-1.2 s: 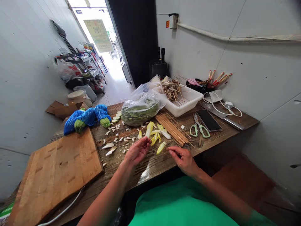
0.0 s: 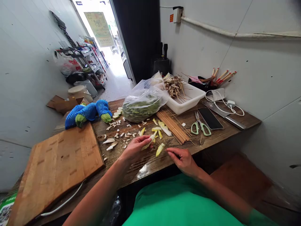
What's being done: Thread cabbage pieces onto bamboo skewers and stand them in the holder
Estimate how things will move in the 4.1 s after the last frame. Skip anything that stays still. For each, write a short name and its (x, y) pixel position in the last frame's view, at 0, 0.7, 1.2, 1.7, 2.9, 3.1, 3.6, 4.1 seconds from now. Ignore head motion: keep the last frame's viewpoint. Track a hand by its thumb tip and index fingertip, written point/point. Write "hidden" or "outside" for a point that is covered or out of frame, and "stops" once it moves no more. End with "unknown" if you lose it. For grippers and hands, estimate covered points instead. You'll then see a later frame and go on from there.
bamboo skewer: (165, 149) (164, 150) (165, 151) (166, 151) (185, 139) (178, 147) (166, 152) (165, 153)
small yellow cabbage leaf: (160, 150) (159, 152) (160, 151) (160, 153) (180, 138) (173, 147) (161, 154) (160, 155)
broad pale cabbage leaf: (149, 141) (149, 140) (149, 144) (150, 144) (175, 135) (167, 144) (156, 151) (154, 152)
yellow cabbage leaf: (154, 141) (154, 141) (154, 141) (154, 141) (157, 144) (157, 138) (153, 148) (144, 144)
left hand: (151, 139)/(151, 138) (150, 139)/(150, 141) (153, 141)/(154, 143) (154, 141)/(154, 144) (153, 146)/(156, 145) (153, 142)/(154, 141) (153, 148)/(154, 146) (149, 141)/(150, 141)
right hand: (170, 154)/(165, 152) (168, 156)/(162, 153) (170, 156)/(164, 153) (171, 157)/(165, 153) (188, 145)/(184, 142) (182, 152)/(178, 149) (171, 157)/(165, 154) (170, 158)/(165, 155)

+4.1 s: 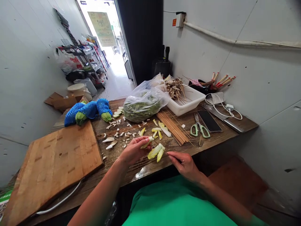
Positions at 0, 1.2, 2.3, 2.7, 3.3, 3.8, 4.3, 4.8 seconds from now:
bamboo skewer: (166, 153) (166, 154) (190, 143) (186, 145) (171, 151) stops
small yellow cabbage leaf: (160, 154) (162, 156) (185, 143) (181, 146) (165, 152) stops
broad pale cabbage leaf: (155, 151) (156, 153) (180, 140) (176, 143) (160, 149) stops
yellow cabbage leaf: (147, 143) (149, 146) (180, 135) (175, 138) (159, 144) stops
slender yellow cabbage leaf: (156, 129) (156, 129) (157, 129) (157, 126) (156, 138) (155, 139) (156, 140) (157, 142)
left hand: (150, 141)/(150, 140) (154, 145)/(153, 144) (156, 133)/(158, 132) (157, 130)/(156, 128) (157, 139)/(158, 138) (157, 137)/(157, 138) (159, 138)/(159, 139) (160, 140)/(161, 140)
right hand: (171, 158)/(165, 155) (172, 159)/(165, 156) (193, 150)/(189, 147) (191, 152)/(185, 149) (175, 155)/(170, 153) stops

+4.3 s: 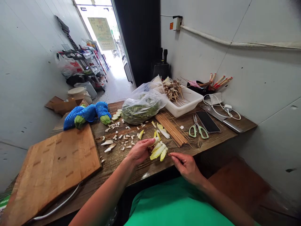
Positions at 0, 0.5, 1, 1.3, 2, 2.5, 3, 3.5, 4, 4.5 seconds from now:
bamboo skewer: (168, 153) (168, 154) (168, 153) (185, 150) (191, 147) (168, 156) (165, 144) (161, 145) (162, 143) (163, 143)
small yellow cabbage leaf: (164, 154) (163, 155) (163, 154) (180, 150) (186, 148) (164, 159) (160, 142) (152, 146) (154, 146) (152, 144)
broad pale cabbage leaf: (158, 152) (157, 152) (158, 151) (175, 147) (181, 144) (157, 156) (157, 137) (150, 140) (152, 139) (154, 137)
yellow cabbage leaf: (157, 147) (157, 147) (157, 147) (173, 142) (180, 140) (155, 150) (157, 132) (151, 135) (153, 134) (155, 133)
slender yellow cabbage leaf: (154, 143) (155, 144) (155, 145) (172, 139) (179, 136) (154, 147) (157, 128) (151, 131) (154, 130) (155, 130)
long white cabbage leaf: (164, 132) (164, 132) (164, 132) (164, 132) (165, 129) (147, 141) (133, 146) stops
left hand: (156, 141)/(157, 141) (158, 143)/(159, 142) (159, 142)/(160, 143) (152, 134)/(153, 132) (166, 132)/(167, 128) (148, 138)/(149, 138) (155, 144)/(156, 140) (159, 142)/(159, 142) (160, 141)/(163, 143) (161, 140)/(163, 142)
right hand: (173, 158)/(167, 156) (172, 158)/(167, 157) (173, 158)/(168, 156) (188, 155)/(184, 153) (195, 153)/(189, 152) (174, 160)/(169, 158) (168, 148)/(165, 151) (161, 152)/(159, 154) (163, 150)/(160, 151) (164, 151)/(160, 152)

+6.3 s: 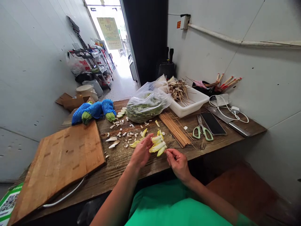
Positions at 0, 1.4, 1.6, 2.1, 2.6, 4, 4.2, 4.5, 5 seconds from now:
bamboo skewer: (166, 147) (169, 151) (169, 151) (169, 152) (169, 153) (167, 141) (168, 141) stops
small yellow cabbage leaf: (161, 151) (165, 157) (165, 157) (165, 157) (166, 158) (158, 142) (157, 142) (158, 143) (160, 144)
broad pale cabbage leaf: (158, 147) (160, 153) (160, 153) (160, 154) (160, 155) (159, 136) (160, 136) (161, 137) (162, 137)
yellow cabbage leaf: (158, 143) (158, 148) (158, 148) (158, 149) (158, 150) (160, 133) (161, 132) stops
slender yellow cabbage leaf: (157, 139) (157, 145) (157, 145) (157, 146) (157, 147) (159, 130) (161, 130) stops
long white cabbage leaf: (136, 144) (149, 143) (149, 143) (149, 143) (150, 145) (156, 130) (156, 130) (158, 131) (159, 130)
left hand: (152, 137)/(152, 135) (154, 139)/(153, 142) (154, 140)/(154, 142) (154, 140)/(155, 142) (156, 142)/(156, 143) (166, 142)/(167, 142) (167, 140)/(167, 141) (169, 142)/(169, 144) (172, 144)/(171, 143)
right hand: (167, 152)/(164, 153) (171, 154)/(168, 158) (171, 155)/(168, 158) (171, 155)/(168, 159) (172, 156)/(170, 161) (168, 147)/(165, 152) (168, 150)/(165, 154) stops

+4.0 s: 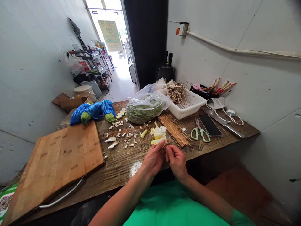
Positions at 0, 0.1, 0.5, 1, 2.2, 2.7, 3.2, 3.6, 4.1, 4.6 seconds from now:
bamboo skewer: (166, 141) (167, 142) (168, 142) (169, 142) (169, 147) (169, 147) (167, 149) (185, 141) (202, 139) (174, 151)
small yellow cabbage leaf: (158, 142) (157, 142) (158, 144) (160, 145) (164, 151) (165, 152) (163, 155) (180, 145) (197, 142) (172, 158)
broad pale cabbage leaf: (159, 136) (160, 136) (161, 137) (162, 138) (163, 146) (161, 148) (161, 150) (177, 141) (193, 137) (167, 154)
yellow cabbage leaf: (159, 133) (161, 133) (161, 134) (162, 134) (162, 141) (162, 143) (160, 145) (177, 136) (194, 133) (165, 149)
slender yellow cabbage leaf: (159, 131) (161, 131) (161, 131) (162, 132) (160, 139) (161, 140) (159, 142) (177, 133) (195, 130) (163, 146)
long white cabbage leaf: (158, 130) (157, 130) (159, 130) (159, 130) (158, 133) (156, 135) (153, 139) (173, 130) (190, 126) (159, 144)
right hand: (167, 147)/(165, 152) (167, 150)/(164, 154) (169, 151)/(165, 156) (170, 150)/(166, 155) (169, 152)/(166, 157) (170, 152)/(167, 157) (167, 155)/(165, 160) (185, 147)/(182, 149) (202, 144)/(198, 145) (177, 156)/(176, 163)

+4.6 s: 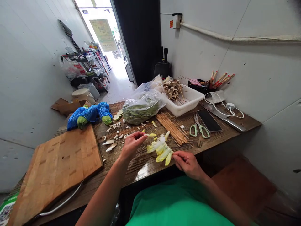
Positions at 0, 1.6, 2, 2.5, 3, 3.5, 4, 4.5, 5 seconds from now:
bamboo skewer: (171, 151) (167, 155) (168, 155) (178, 149) (197, 141) (180, 149) (177, 150) (177, 150) (176, 152)
small yellow cabbage leaf: (168, 159) (165, 164) (166, 164) (176, 157) (193, 148) (178, 157) (175, 158) (174, 159) (175, 161)
broad pale cabbage leaf: (163, 154) (160, 161) (160, 161) (170, 153) (188, 143) (172, 153) (169, 154) (169, 155) (169, 157)
yellow cabbage leaf: (161, 149) (157, 155) (158, 155) (169, 147) (187, 139) (170, 148) (167, 149) (167, 151) (167, 152)
slender yellow cabbage leaf: (159, 146) (156, 152) (156, 152) (167, 144) (186, 136) (169, 145) (166, 146) (165, 147) (165, 149)
long white cabbage leaf: (155, 145) (151, 152) (152, 152) (163, 144) (181, 133) (164, 144) (161, 146) (161, 147) (161, 149)
thin yellow cabbage strip: (151, 135) hidden (150, 148) (162, 141) (182, 130) (163, 140) (160, 142) (160, 143) (161, 145)
white-tipped yellow cabbage strip: (167, 135) (167, 135) (167, 135) (167, 135) (171, 134) (156, 133) (159, 137) (159, 138) (159, 140)
right hand: (174, 156)/(173, 163) (170, 160)/(170, 167) (171, 161)/(170, 168) (181, 156)/(179, 160) (198, 149)/(194, 150) (184, 154)/(182, 160) (180, 156)/(178, 161) (179, 156)/(178, 162) (180, 157)/(178, 164)

